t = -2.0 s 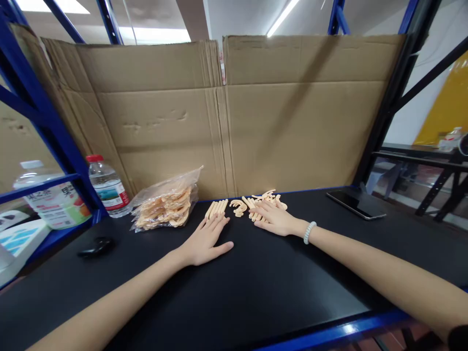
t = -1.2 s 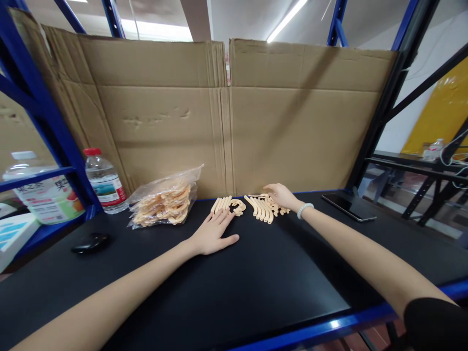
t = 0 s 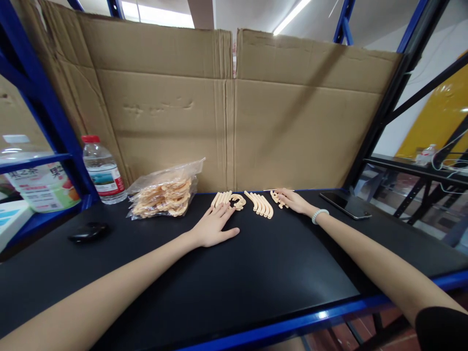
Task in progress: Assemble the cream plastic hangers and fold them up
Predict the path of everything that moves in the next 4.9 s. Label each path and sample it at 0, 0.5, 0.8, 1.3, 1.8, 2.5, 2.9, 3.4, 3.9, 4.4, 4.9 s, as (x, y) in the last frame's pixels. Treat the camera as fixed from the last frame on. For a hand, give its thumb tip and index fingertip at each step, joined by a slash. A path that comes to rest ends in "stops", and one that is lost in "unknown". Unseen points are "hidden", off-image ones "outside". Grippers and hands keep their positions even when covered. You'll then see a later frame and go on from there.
cream plastic hanger arm: (214, 200) (214, 200) (214, 200) (214, 200) (214, 200) (214, 200) (214, 200) (214, 200) (210, 200) (208, 203) (206, 205)
left hand: (240, 230)/(236, 208) (241, 231)/(236, 208) (240, 231)/(236, 208) (241, 231)/(237, 208) (241, 230)/(236, 208) (215, 212)/(220, 196) (227, 219)/(228, 207) (219, 214)/(222, 198) (210, 211)/(214, 211) (206, 212)/(208, 209) (210, 209)/(208, 206)
right hand: (280, 195)/(273, 192) (272, 195)/(269, 189) (265, 205)/(259, 194) (256, 211)/(251, 208) (257, 209)/(251, 206) (259, 207)/(254, 206) (260, 207)/(256, 207) (260, 207)/(257, 207) (247, 211)/(239, 202) (238, 207)/(235, 208) (241, 203)/(237, 203)

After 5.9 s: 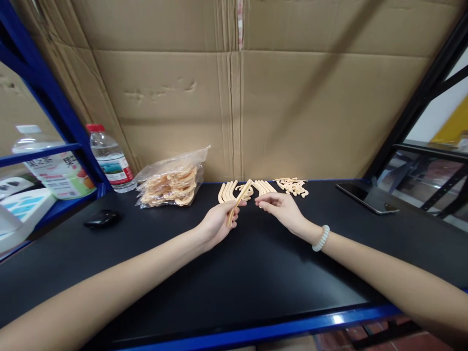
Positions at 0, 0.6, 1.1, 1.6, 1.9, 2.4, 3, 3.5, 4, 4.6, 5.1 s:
cream plastic hanger arm: (238, 200) (231, 206) (231, 211) (233, 211) (234, 210) (234, 204) (231, 199) stops
cream plastic hanger hook: (261, 202) (264, 206) (262, 207) (262, 208) (264, 207) (265, 204) (249, 195) stops
cream plastic hanger arm: (273, 189) (273, 189) (273, 189) (273, 189) (273, 189) (273, 189) (273, 189) (273, 191) (274, 189) (274, 189) (277, 177)
left hand: (239, 202)/(245, 207) (247, 215)/(237, 209) (250, 218)/(239, 218) (250, 219)/(240, 219) (253, 218)/(243, 218) (249, 214)/(239, 205) (251, 212)/(246, 210) stops
right hand: (258, 204)/(256, 201) (257, 212)/(256, 209) (256, 214)/(257, 216) (253, 215)/(257, 214) (254, 215)/(258, 213) (255, 211)/(255, 212) (269, 191)/(267, 187) (276, 199)/(275, 202) (276, 196)/(275, 201) (278, 199)/(275, 202) (290, 172)/(288, 171)

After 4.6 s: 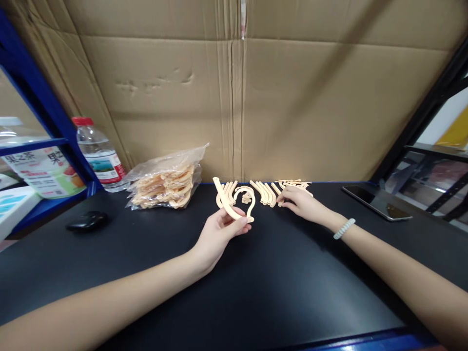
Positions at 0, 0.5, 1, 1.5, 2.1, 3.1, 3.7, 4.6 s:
cream plastic hanger hook: (249, 197) (249, 195) (250, 195) (249, 199) (250, 209) (245, 217) (243, 215) (246, 193)
cream plastic hanger arm: (277, 191) (282, 179) (261, 187) (273, 198) (265, 203) (267, 206) (266, 209) (265, 214)
left hand: (251, 219)/(245, 215) (251, 219)/(245, 215) (252, 219)/(245, 215) (253, 225)/(246, 217) (257, 229)/(249, 227) (256, 232)/(251, 228) (254, 231)/(250, 226) (246, 214)/(239, 209)
right hand: (281, 203)/(278, 205) (297, 173)/(294, 173) (270, 201)/(270, 202) (257, 217)/(258, 216) (255, 221)/(254, 219) (255, 225)/(252, 222) (254, 228)/(252, 226) (271, 203)/(274, 201)

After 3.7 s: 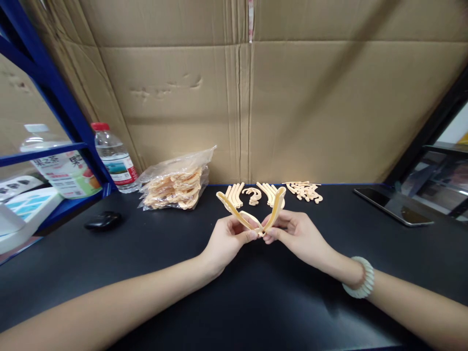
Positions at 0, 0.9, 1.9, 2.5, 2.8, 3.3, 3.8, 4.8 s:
cream plastic hanger arm: (235, 213) (229, 202) (242, 234) (241, 220) stops
cream plastic hanger hook: (252, 217) (255, 195) (260, 215) (261, 204) stops
cream plastic hanger arm: (275, 212) (274, 216) (283, 231) (280, 219) (283, 222) stops
left hand: (263, 234)/(259, 229) (255, 217)/(248, 212) (231, 236)/(228, 235) (231, 220)/(229, 223) (232, 221)/(231, 222) (219, 205)/(224, 202) (225, 213)/(224, 215) (228, 222)/(226, 222)
right hand: (263, 231)/(262, 229) (281, 205)/(284, 203) (292, 231)/(292, 231) (288, 218)/(288, 220) (290, 220)/(291, 221) (300, 209)/(296, 214) (299, 210)/(296, 214) (302, 223)/(304, 222)

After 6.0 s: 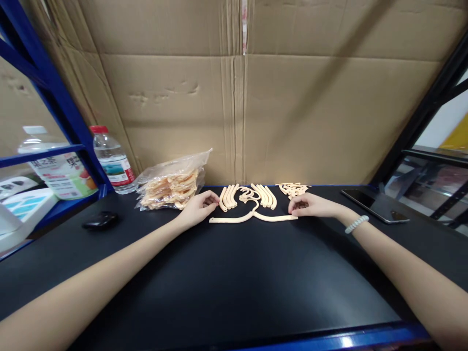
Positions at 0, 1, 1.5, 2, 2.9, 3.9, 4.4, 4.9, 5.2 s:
cream plastic hanger arm: (221, 198) (221, 198) (221, 198) (220, 198) (217, 198) (243, 209) (233, 212) (232, 218) (233, 217)
cream plastic hanger hook: hidden (292, 202) (292, 200) (274, 201) (258, 175) (262, 210) (268, 207) (264, 211) (265, 211)
left hand: (217, 205)/(219, 204) (217, 207)/(224, 207) (219, 207)/(226, 209) (218, 207)/(225, 210) (215, 204)/(219, 208) (250, 224)/(235, 203) (250, 221)/(240, 218) (251, 224)/(241, 223) (251, 223)/(241, 223)
right hand: (291, 215)/(291, 216) (287, 210)/(289, 213) (286, 206)/(288, 209) (271, 200)/(270, 203) (257, 177)/(257, 182) (259, 215)/(262, 202) (260, 215)/(263, 213) (260, 215)/(260, 220) (260, 216)/(259, 220)

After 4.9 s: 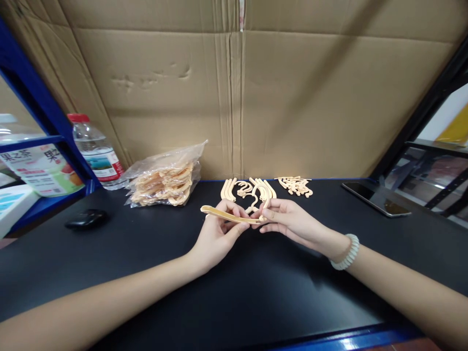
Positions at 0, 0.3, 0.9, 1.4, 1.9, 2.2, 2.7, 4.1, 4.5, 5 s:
cream plastic hanger hook: (265, 208) (265, 207) (264, 207) (264, 207) (264, 208) (266, 204) (266, 202) (253, 202) (250, 201) (247, 204)
cream plastic hanger arm: (271, 189) (271, 189) (271, 189) (271, 189) (271, 189) (271, 189) (271, 189) (285, 171) (247, 185) (271, 192)
left hand: (251, 222)/(240, 221) (251, 221)/(239, 221) (251, 223)/(240, 223) (253, 225)/(241, 223) (254, 226)/(242, 224) (255, 226)/(243, 223) (251, 220)/(238, 210) (259, 229)/(254, 218) (258, 229)/(252, 222) (258, 228)/(252, 222)
right hand: (261, 212)/(260, 217) (260, 213)/(259, 217) (259, 214)/(260, 219) (256, 215)/(262, 219) (255, 215)/(263, 220) (255, 217)/(264, 219) (254, 217)/(261, 220) (290, 174)/(285, 175) (267, 200)/(263, 200) (262, 213)/(260, 211)

